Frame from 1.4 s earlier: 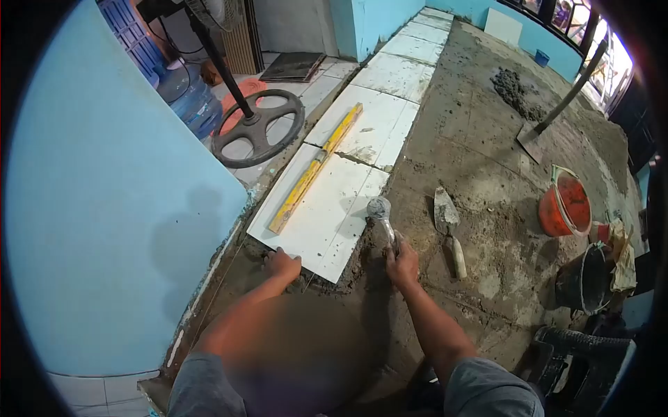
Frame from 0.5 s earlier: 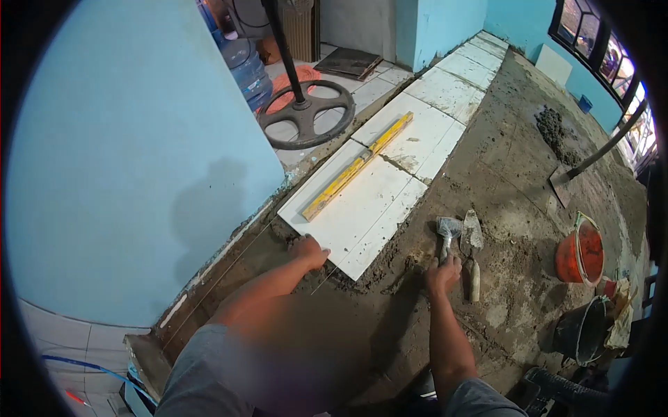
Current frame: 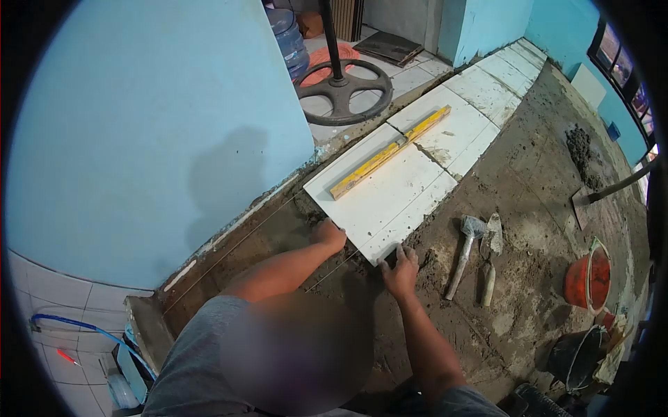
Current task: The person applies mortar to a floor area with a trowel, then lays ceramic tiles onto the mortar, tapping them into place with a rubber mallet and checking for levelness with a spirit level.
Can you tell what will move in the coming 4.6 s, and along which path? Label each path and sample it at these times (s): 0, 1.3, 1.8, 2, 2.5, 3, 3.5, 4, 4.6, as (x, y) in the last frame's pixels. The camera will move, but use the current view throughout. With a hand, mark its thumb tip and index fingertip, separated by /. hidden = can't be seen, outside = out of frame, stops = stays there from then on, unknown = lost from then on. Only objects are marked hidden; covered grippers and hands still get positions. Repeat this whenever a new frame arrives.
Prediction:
left hand: (343, 230)/(328, 224) (343, 230)/(332, 225) (344, 233)/(333, 233) (347, 235)/(335, 236) (346, 236)/(340, 244) (346, 238)/(340, 244) (335, 225)/(331, 231) (337, 229)/(330, 231) (343, 239)/(341, 240)
right hand: (381, 263)/(400, 245) (378, 270)/(396, 250) (391, 266)/(406, 250) (436, 256)/(448, 250) (428, 221)/(439, 215) (428, 203)/(442, 204) (437, 224)/(450, 221) (462, 259)/(472, 263) (457, 267)/(468, 268)

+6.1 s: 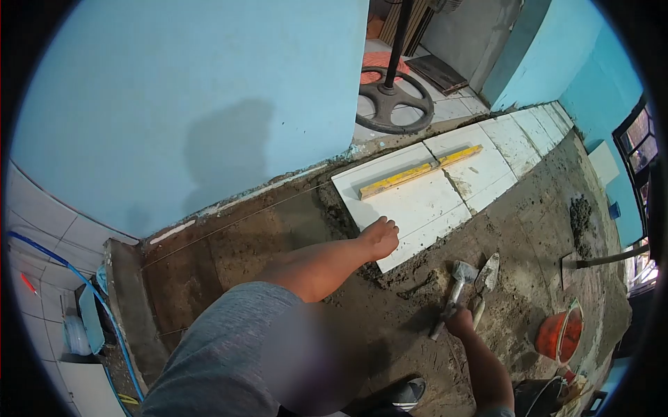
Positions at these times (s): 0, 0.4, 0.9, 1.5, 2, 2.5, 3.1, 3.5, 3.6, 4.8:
pointed trowel with wooden handle: (483, 287) (484, 286) (409, 242) (347, 224) (347, 235) (419, 189) (393, 162) (345, 155) (351, 153) (362, 150)
left hand: (386, 233)/(385, 237) (393, 237)/(398, 235) (351, 297)/(358, 293) (342, 342)/(345, 333) (338, 349)/(348, 338) (352, 265)/(355, 257) (398, 188)/(391, 189) (340, 173)/(333, 162) (346, 170)/(341, 159) (363, 169)/(361, 161)
right hand: (444, 315)/(456, 304) (475, 313)/(485, 308) (420, 288)/(426, 277) (351, 267)/(353, 237) (342, 276)/(350, 245) (438, 214)/(442, 198) (382, 222)/(383, 212) (378, 271)/(374, 261) (379, 278)/(375, 269) (440, 239)/(447, 233)

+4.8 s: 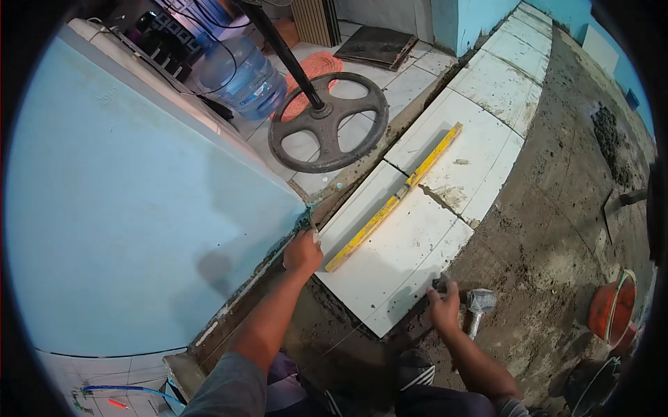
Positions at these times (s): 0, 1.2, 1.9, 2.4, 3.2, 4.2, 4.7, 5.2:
pointed trowel with wooden handle: (313, 214) (341, 184) (356, 177) (357, 179) (440, 247) (519, 273) stops
left hand: (318, 244)/(313, 233) (337, 196)/(325, 191) (354, 197)/(345, 200) (354, 201)/(346, 199) (440, 289)/(441, 282) (349, 302)/(349, 301) (343, 298)/(342, 294) (336, 294)/(335, 291)
right hand: (429, 291)/(441, 275) (451, 276)/(458, 263) (444, 282)/(452, 268) (439, 288)/(453, 271) (424, 316)/(429, 299) (437, 283)/(460, 264) (436, 283)/(458, 263) (450, 276)/(459, 258)

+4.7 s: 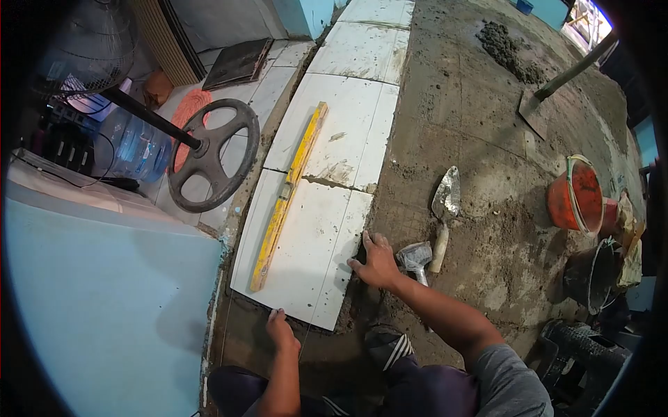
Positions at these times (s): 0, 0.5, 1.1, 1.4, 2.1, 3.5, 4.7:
pointed trowel with wooden handle: (445, 212) (445, 212) (445, 212) (445, 212) (448, 206) (240, 184) (258, 323)
left hand: (280, 309)/(281, 305) (274, 308)/(275, 306) (272, 308)/(273, 305) (275, 311)/(273, 308) (214, 256)/(209, 252) (226, 287)/(227, 287) (220, 339)/(220, 338)
right hand: (352, 261)/(369, 232) (364, 248)/(365, 228) (357, 250)/(363, 235) (357, 252)/(365, 235) (437, 229)/(448, 220) (243, 189)/(231, 181) (260, 345)/(268, 337)

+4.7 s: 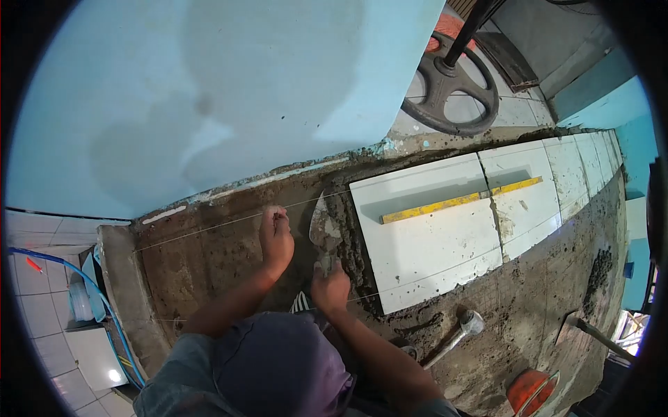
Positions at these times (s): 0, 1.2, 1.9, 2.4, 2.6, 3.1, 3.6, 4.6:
pointed trowel with wooden handle: (326, 238) (334, 265) (506, 195) (509, 151) (505, 145) (491, 134) stops
left hand: (282, 215)/(284, 214) (317, 160)/(321, 157) (416, 168)/(411, 166) (428, 163)/(414, 165) (429, 165)/(416, 166) (430, 166)/(416, 168) (432, 163)/(419, 167) (434, 163)/(422, 166)
right hand: (318, 265)/(329, 264) (337, 303)/(346, 289) (519, 246)/(517, 240) (526, 180)/(523, 175) (525, 174)/(522, 169) (519, 151)/(515, 140) (515, 136)/(510, 128) (514, 138)/(504, 135)

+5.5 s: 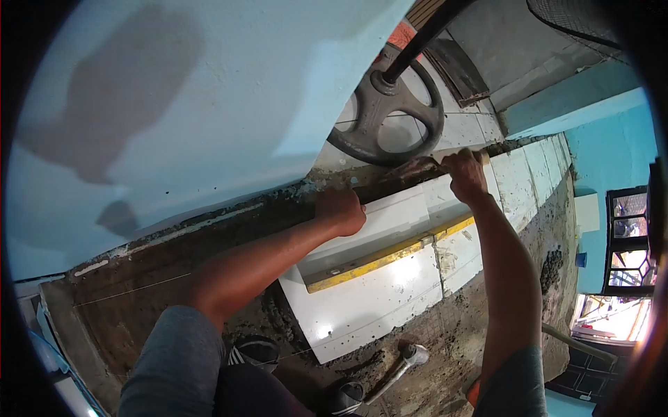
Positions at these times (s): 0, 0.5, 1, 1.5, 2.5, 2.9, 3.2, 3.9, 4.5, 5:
pointed trowel with wooden handle: (421, 168) (420, 179) (429, 180) (426, 169) (520, 210) (470, 360) (460, 365) (459, 358) (458, 358) (469, 364)
left hand: (364, 208)/(349, 213) (362, 207)/(349, 212) (361, 208)/(346, 211) (363, 207)/(348, 208) (360, 210)/(345, 210) (350, 222)/(338, 213) (280, 281)/(268, 270) (286, 271)/(277, 264) (278, 269)/(276, 260) (277, 278)/(274, 267)
right hand: (457, 173)/(445, 166) (448, 185)/(438, 181) (459, 190)/(447, 186) (465, 175)/(453, 168) (528, 253)/(532, 240) (453, 378)/(454, 375) (443, 371)/(440, 369) (442, 370)/(439, 366) (441, 370)/(442, 371) (440, 329)/(436, 326)

